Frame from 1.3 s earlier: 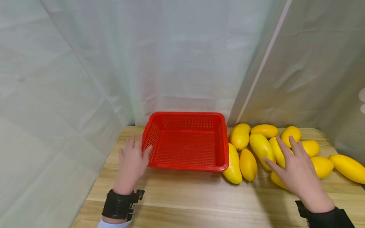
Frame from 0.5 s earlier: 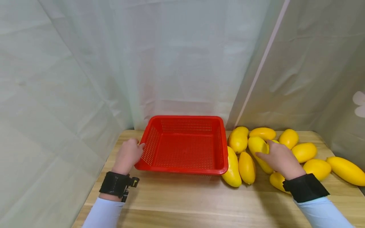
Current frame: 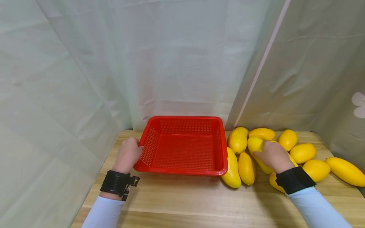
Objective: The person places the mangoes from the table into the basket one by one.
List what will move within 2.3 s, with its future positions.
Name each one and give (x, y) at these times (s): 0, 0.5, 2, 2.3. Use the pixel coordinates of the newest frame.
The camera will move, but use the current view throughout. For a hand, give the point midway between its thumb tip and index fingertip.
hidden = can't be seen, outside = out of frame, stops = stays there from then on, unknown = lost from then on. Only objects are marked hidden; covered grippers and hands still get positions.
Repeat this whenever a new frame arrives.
smooth yellow mango: (259, 154) (258, 154) (254, 131) (243, 122)
right hand: (252, 152) (251, 154) (249, 134) (239, 126)

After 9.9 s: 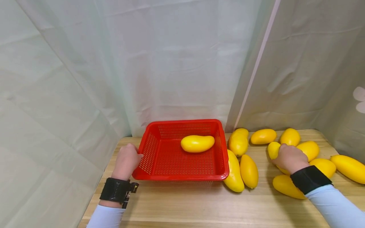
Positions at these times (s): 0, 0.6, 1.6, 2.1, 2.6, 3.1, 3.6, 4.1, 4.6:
large bumpy yellow mango: (282, 160) (281, 159) (282, 153) (276, 145) (262, 136) (246, 129) (222, 128) (204, 132) (197, 145)
right hand: (274, 160) (272, 159) (272, 153) (266, 147) (255, 140) (240, 133) (215, 131) (198, 135) (191, 148)

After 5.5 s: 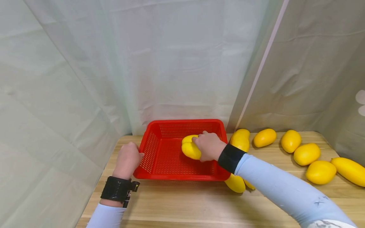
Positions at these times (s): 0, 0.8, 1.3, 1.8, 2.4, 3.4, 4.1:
right hand: (190, 152) (189, 153) (189, 155) (191, 158) (192, 157) (205, 138) (251, 124)

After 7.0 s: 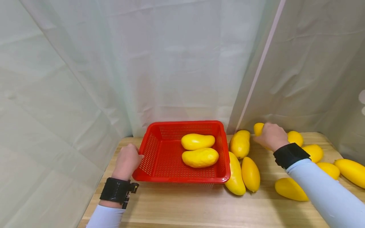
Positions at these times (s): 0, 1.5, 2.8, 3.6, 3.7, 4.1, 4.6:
small orange-yellow mango: (262, 134) (214, 131) (198, 164) (198, 165) (198, 166) stops
right hand: (255, 138) (207, 134) (190, 168) (190, 168) (190, 169) (191, 169) (191, 172)

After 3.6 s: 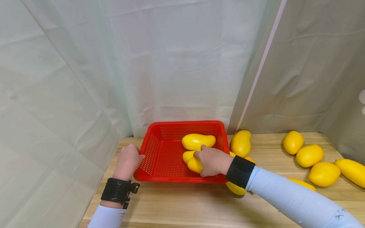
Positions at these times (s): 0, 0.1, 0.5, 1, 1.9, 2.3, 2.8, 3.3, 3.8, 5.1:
short plump yellow mango: (293, 142) (293, 142) (293, 142) (293, 142) (293, 142) (293, 142) (293, 142) (293, 142) (291, 144) (283, 140)
right hand: (191, 168) (191, 169) (193, 169) (193, 172) (202, 157) (220, 141) (255, 129) (278, 135) (277, 142) (273, 143)

